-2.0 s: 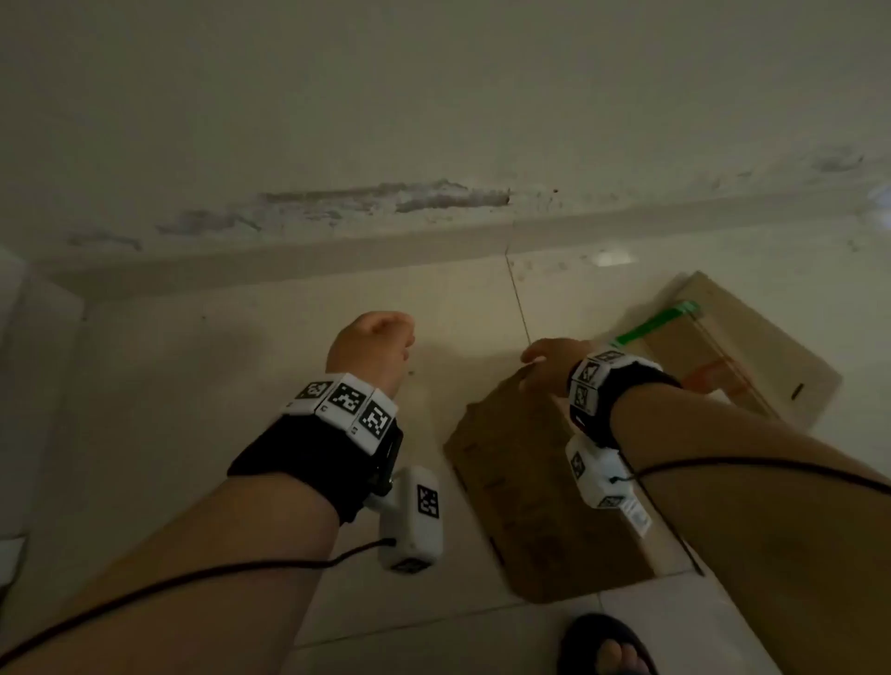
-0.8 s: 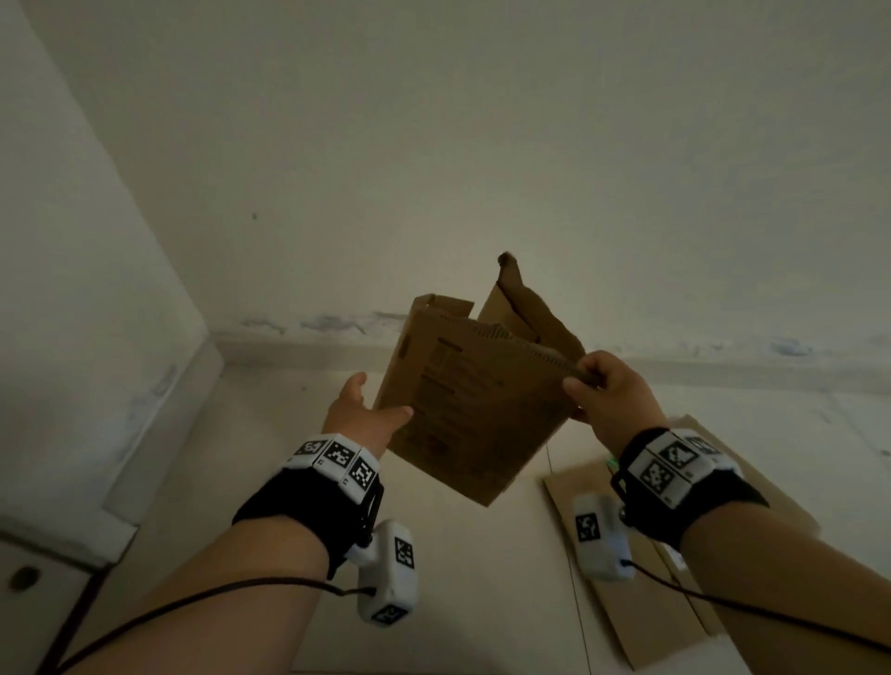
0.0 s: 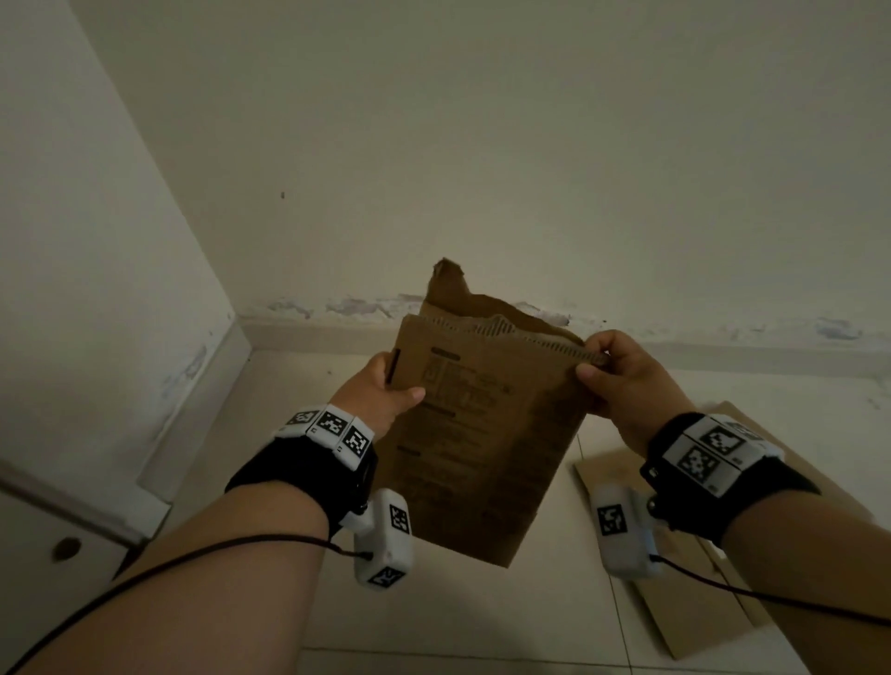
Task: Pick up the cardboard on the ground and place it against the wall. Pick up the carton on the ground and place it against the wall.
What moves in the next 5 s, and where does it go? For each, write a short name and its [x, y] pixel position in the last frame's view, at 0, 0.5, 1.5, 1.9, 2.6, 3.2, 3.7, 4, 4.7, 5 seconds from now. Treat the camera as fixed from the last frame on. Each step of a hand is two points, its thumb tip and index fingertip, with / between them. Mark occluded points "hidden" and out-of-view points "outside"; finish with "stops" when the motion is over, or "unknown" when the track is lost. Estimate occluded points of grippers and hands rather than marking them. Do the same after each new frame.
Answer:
torn brown cardboard with printed text: [480, 431] [478, 437] [315, 397] [333, 401] [311, 385] [294, 385] stops
flattened carton with green tape and white label: [675, 560] [675, 560] [675, 560] [675, 560] [675, 560] [675, 560] [675, 560] [675, 560] [675, 560] [667, 538]
left hand: [425, 385]/[408, 363] [420, 399]/[401, 381] [281, 408]/[281, 413] [276, 426]/[259, 433] [260, 438]/[255, 440] [282, 416]/[276, 421] [383, 377]/[378, 375] [499, 353]/[489, 349] [633, 422]/[615, 414] [638, 441]/[619, 434]
right hand: [576, 368]/[582, 358] [564, 359]/[564, 332] [365, 424]/[365, 435] [353, 413]/[353, 425] [328, 397]/[342, 390] [337, 387]/[365, 373] [467, 375]/[479, 366] [602, 365]/[605, 352] [784, 583]/[786, 597] [778, 595]/[774, 606]

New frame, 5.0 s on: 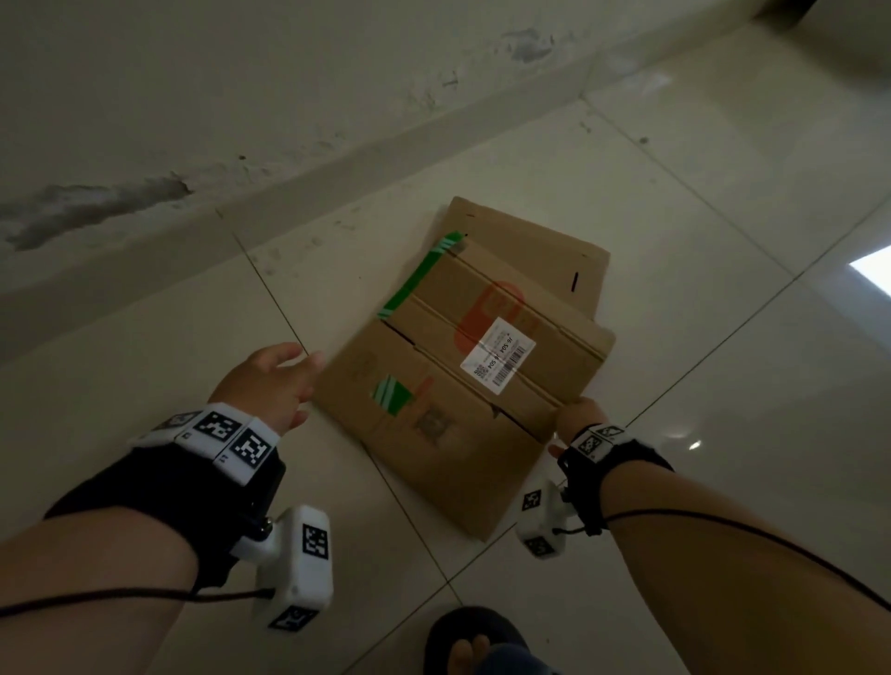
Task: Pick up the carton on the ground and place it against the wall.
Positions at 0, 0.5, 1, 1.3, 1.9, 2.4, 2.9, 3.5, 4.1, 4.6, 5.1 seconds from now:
flattened carton with green tape and white label: [461, 379] [438, 359] [329, 264] [97, 162] hidden hidden hidden hidden outside outside outside
left hand: [317, 350]/[304, 343] [311, 357]/[296, 350] [216, 340]/[221, 353] outside/[37, 308] unknown
right hand: [549, 410]/[552, 415] [520, 370]/[521, 387] [437, 278]/[432, 261] [332, 148]/[309, 107] unknown

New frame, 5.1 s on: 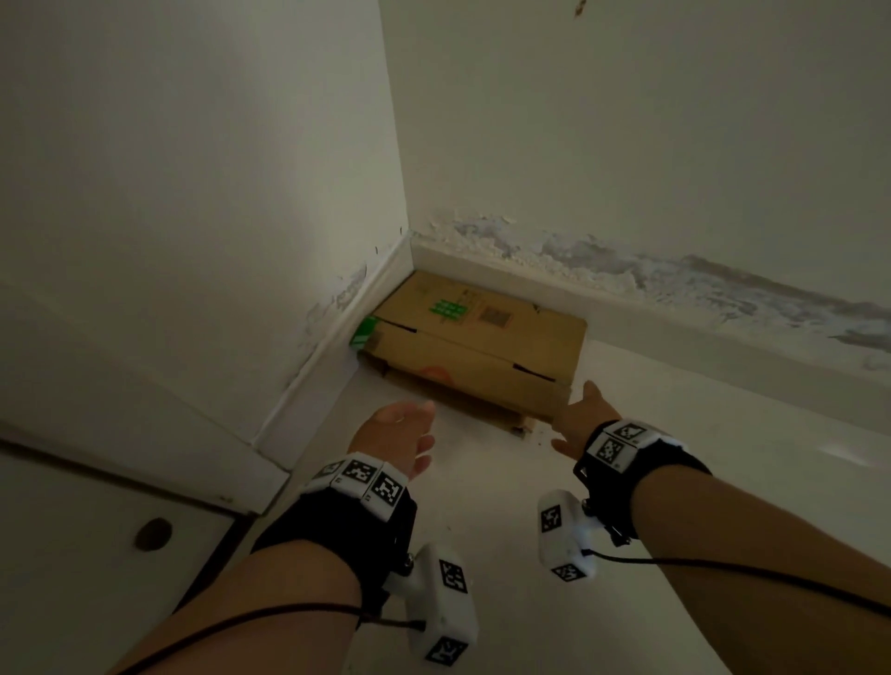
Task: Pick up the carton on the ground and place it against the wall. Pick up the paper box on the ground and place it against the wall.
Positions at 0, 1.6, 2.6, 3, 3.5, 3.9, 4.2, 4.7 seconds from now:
plain flat brown paper box with two slots: outside outside outside outside hidden hidden hidden [719, 331]
left hand: [430, 413]/[431, 408] outside outside outside outside unknown
right hand: [563, 415]/[582, 401] outside outside outside outside unknown

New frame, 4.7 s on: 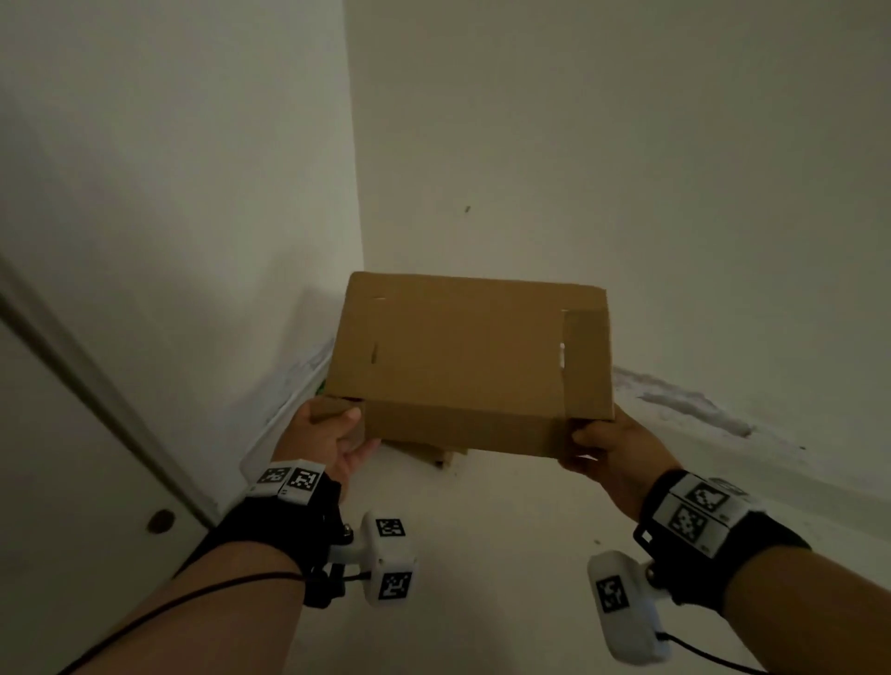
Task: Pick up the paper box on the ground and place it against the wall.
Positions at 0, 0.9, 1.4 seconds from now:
plain flat brown paper box with two slots: [469, 362] [414, 378] [408, 387]
left hand: [360, 414]/[350, 397] [326, 407]/[305, 404] [327, 422]/[315, 403]
right hand: [569, 430]/[566, 396] [472, 413]/[473, 405] [465, 417]/[471, 416]

